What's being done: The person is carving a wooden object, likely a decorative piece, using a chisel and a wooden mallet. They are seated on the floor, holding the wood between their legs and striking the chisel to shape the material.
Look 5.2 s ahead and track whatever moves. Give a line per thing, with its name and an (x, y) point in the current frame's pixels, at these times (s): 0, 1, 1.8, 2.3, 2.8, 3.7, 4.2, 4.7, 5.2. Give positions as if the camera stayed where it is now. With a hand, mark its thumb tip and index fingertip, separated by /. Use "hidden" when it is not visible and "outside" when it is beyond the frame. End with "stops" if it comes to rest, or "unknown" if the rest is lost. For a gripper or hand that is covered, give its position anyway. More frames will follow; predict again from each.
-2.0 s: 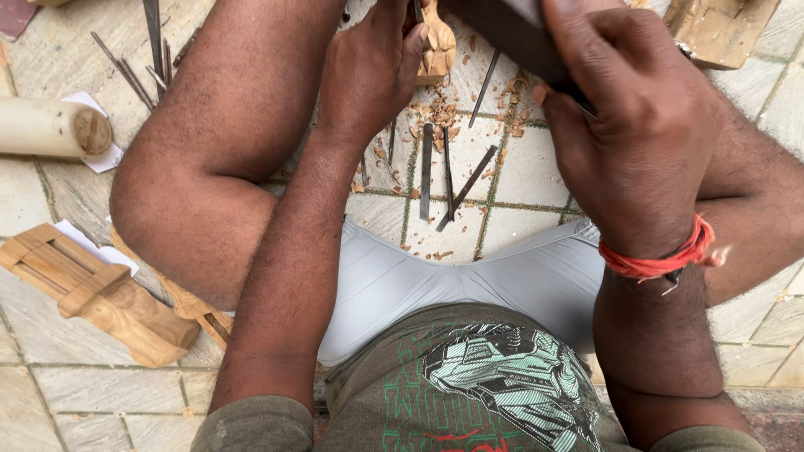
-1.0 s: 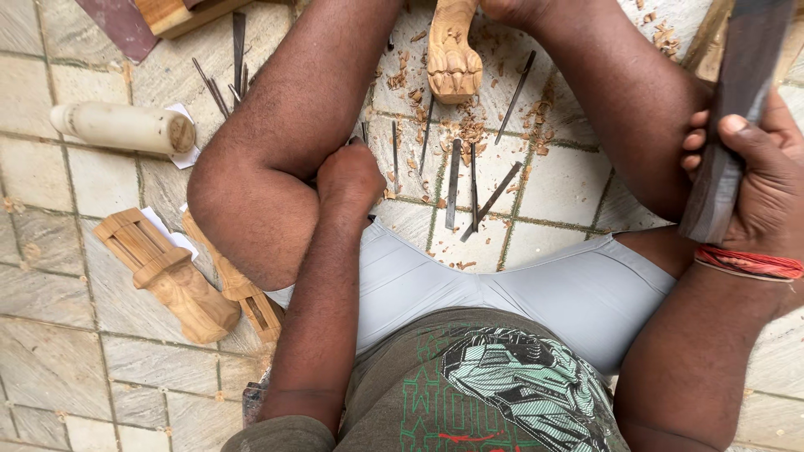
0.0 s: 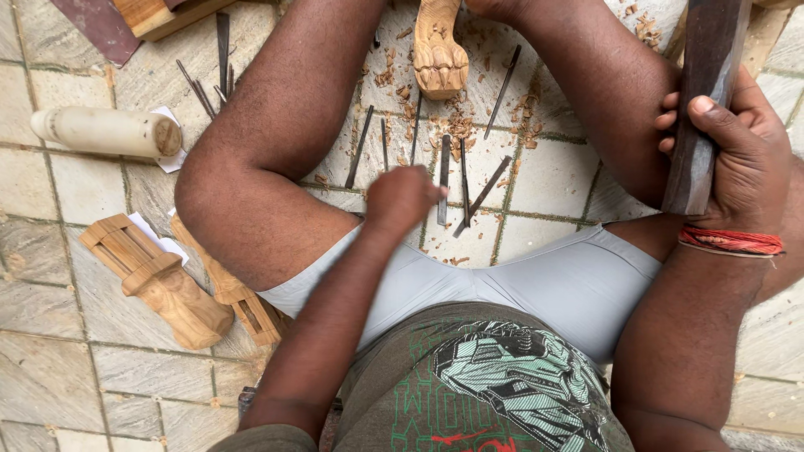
dark wooden mallet: (706, 88) (713, 87) (703, 85) (631, 69) (409, 21) (427, 14) (420, 18) (440, 44) (695, 46)
narrow dark steel chisel: (359, 147) (360, 146) (442, 123) (403, 34) (425, 49) (421, 44) (439, 69) (455, 110) (471, 148)
left hand: (442, 191)/(424, 197) (348, 162)/(345, 168) (430, 161)/(424, 137) (428, 44)/(408, 31) (436, 47)/(413, 41) (439, 54)/(417, 42) (448, 63)/(435, 50) (444, 78)/(438, 65) (483, 155)/(482, 150)
right hand: (696, 102)/(701, 61) (702, 103)/(707, 64) (690, 109)/(700, 63) (595, 117)/(666, 22) (501, 50)/(460, 16) (496, 23)/outside (501, 31)/(445, 7) (519, 68)/(481, 44) (684, 68)/(686, 38)

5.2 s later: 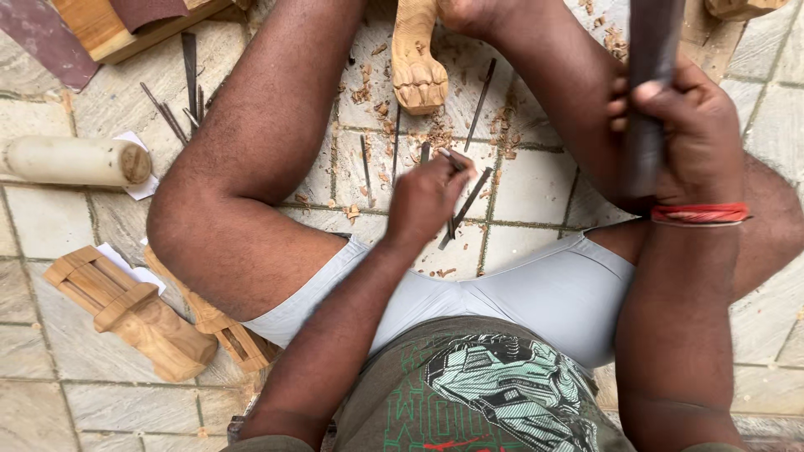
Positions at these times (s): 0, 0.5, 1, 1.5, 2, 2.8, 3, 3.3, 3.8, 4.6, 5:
dark wooden mallet: (652, 69) (651, 63) (645, 62) (647, 57) (644, 57) (626, 60) (590, 61) (472, 57) (463, 37) (448, 41) (452, 40)
narrow dark steel chisel: (452, 159) (360, 99) (368, 141) (360, 117) (363, 92) (368, 67) (370, 66) (368, 62) (390, 50) (394, 50) (403, 47)
left hand: (463, 166)/(462, 162) (387, 100)/(382, 91) (374, 161)/(371, 146) (387, 119)/(374, 113) (401, 83)/(376, 95) (389, 70)/(382, 59) (392, 69)/(384, 58) (389, 67)/(384, 57) (402, 58)/(389, 45) (410, 63)/(398, 42) (408, 69)/(402, 50)
right hand: (644, 88)/(644, 62) (660, 77)/(647, 57) (651, 77)/(643, 45) (655, 72)/(644, 33) (649, 70)/(639, 28) (616, 85)/(624, 32) (567, 108)/(606, 21) (526, 114)/(514, 41) (502, 74)/(443, 27) (499, 74)/(453, 18) (509, 79)/(484, 24)

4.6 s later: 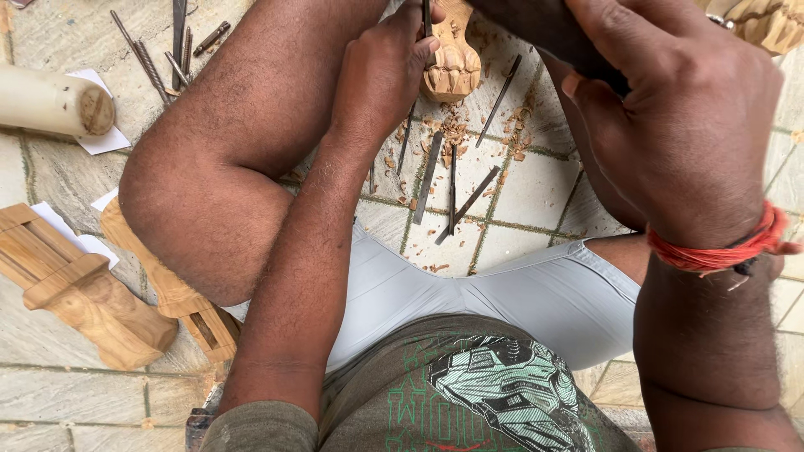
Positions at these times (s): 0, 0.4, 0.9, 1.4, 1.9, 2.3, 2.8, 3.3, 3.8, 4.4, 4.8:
dark wooden mallet: (546, 28) (543, 26) (593, 43) (603, 45) (544, 26) (600, 52) (612, 56) (562, 41) (614, 64) (566, 60) (606, 69)
narrow dark steel chisel: (427, 23) (437, 20) (429, 23) (430, 23) (435, 16) (432, 17) (439, 20) (458, 20) (455, 21) (467, 27) (455, 22)
left hand: (443, 40)/(433, 13) (438, 47)/(436, 24) (435, 32)/(424, 9) (436, 33)/(428, 7) (438, 39)/outside (442, 33)/(428, 3) (442, 39)/outside (440, 49)/(445, 13) (454, 43)/outside (443, 44)/(456, 21) (452, 44)/(454, 2)
right hand: (592, 75)/(570, 1) (596, 81)/(597, 13) (616, 109)/(632, 15) (605, 87)/(618, 11) (598, 90)/(595, 11) (604, 114)/(638, 26) (612, 108)/(649, 24) (581, 105)/(613, 25) (591, 123)/(664, 49) (578, 127)/(621, 69) (588, 131)/(654, 65)

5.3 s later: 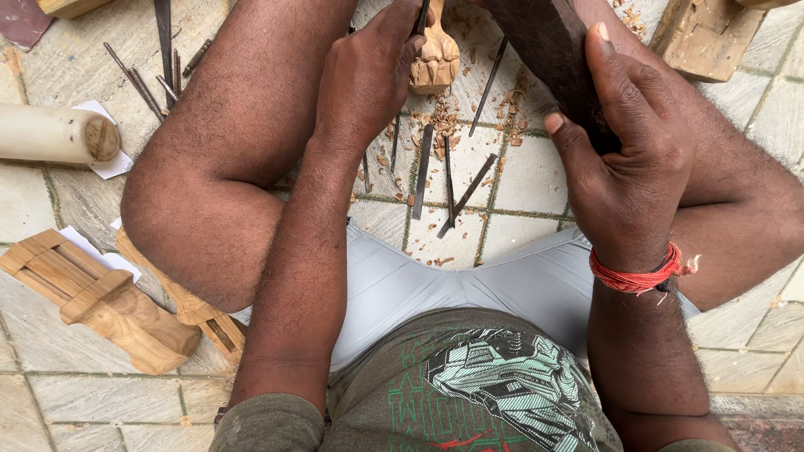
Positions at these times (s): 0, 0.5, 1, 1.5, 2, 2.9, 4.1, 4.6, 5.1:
dark wooden mallet: (546, 50) (555, 49) (529, 45) (544, 49) (549, 53) (521, 55) (724, 80) (731, 68) (699, 41)
narrow dark steel chisel: (422, 18) (421, 16) (422, 16) (409, 17) (427, 19) (387, 24) (336, 147) (337, 163) (337, 163)
wide flat steel chisel: (422, 172) (422, 172) (422, 172) (422, 172) (422, 172) (422, 172) (422, 172) (441, 151) (493, 85)
left hand: (416, 43)/outside (418, 39)/outside (419, 41)/outside (418, 35)/outside (416, 42)/(419, 0) (394, 36)/(370, 6) (345, 174)/(338, 170) (423, 161)/(421, 151) (480, 104)/(489, 107)
right hand: (552, 122)/(598, 50) (558, 111)/(597, 35) (548, 113)/(570, 38) (551, 117)/(587, 29) (546, 116)/(587, 43) (540, 127)/(566, 51) (684, 121)/(707, 80) (684, 115)/(709, 70) (647, 119)/(664, 105)

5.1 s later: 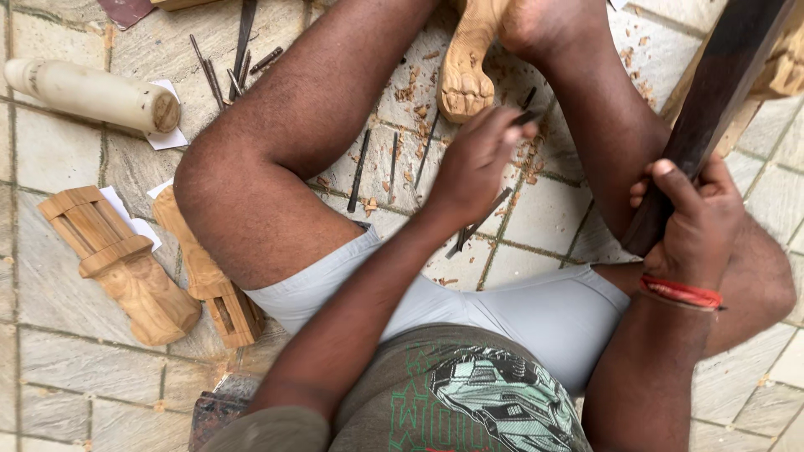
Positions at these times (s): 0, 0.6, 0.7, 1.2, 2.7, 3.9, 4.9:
dark wooden mallet: (710, 107) (676, 91) (667, 90) (596, 70) (608, 78) (744, 153) (732, 154)
narrow dark steel chisel: (359, 169) (359, 169) (359, 169) (359, 169) (359, 169) (359, 169) (412, 180)
wide flat steel chisel: (525, 118) (510, 61) (509, 60) (507, 62) (508, 66) (450, 217) (450, 217)
left hand: (513, 132)/(519, 137) (551, 31)/(545, 45) (549, 30)/(544, 43) (546, 28)/(541, 40) (533, 40)/(542, 51) (431, 195)/(434, 177) (427, 185)/(417, 186)
right hand: (659, 168)/(675, 158) (614, 155)/(660, 127) (605, 149)/(652, 120) (560, 152)/(623, 99) (560, 161)/(635, 107) (710, 186)/(714, 177) (707, 176)/(711, 163)

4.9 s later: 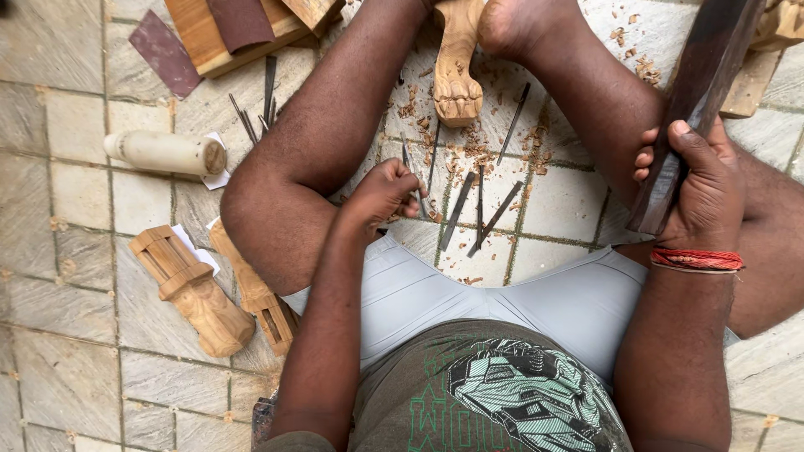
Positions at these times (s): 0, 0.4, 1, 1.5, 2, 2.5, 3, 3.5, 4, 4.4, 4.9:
dark wooden mallet: (697, 100) (686, 99) (648, 93) (439, 38) (461, 40) (456, 46) (492, 51) (472, 52) (503, 53) (495, 55) (497, 66)
narrow dark steel chisel: (412, 180) (412, 87) (420, 66) (428, 65) (431, 68) (434, 64) (431, 63) (439, 66) (446, 65) (451, 64) hidden
left hand: (419, 179)/(412, 181) (432, 99)/(414, 82) (429, 67)/(414, 54) (435, 72)/(419, 58) (433, 72)/(420, 54) (439, 77)/(425, 63) (434, 73)/(424, 58) (439, 75)/(428, 56) (443, 79)/(434, 41) (444, 80)/(438, 46) (439, 86)/(450, 74)
right hand: (677, 126)/(681, 114) (663, 123)/(676, 100) (612, 121)/(636, 88) (499, 82)/(468, 24) (497, 77)/(473, 23) (492, 86)/(470, 15) (505, 96)/(506, 18) (506, 95)/(495, 28) (515, 96)/(512, 29) (512, 102)/(513, 31) (526, 120)/(543, 45)

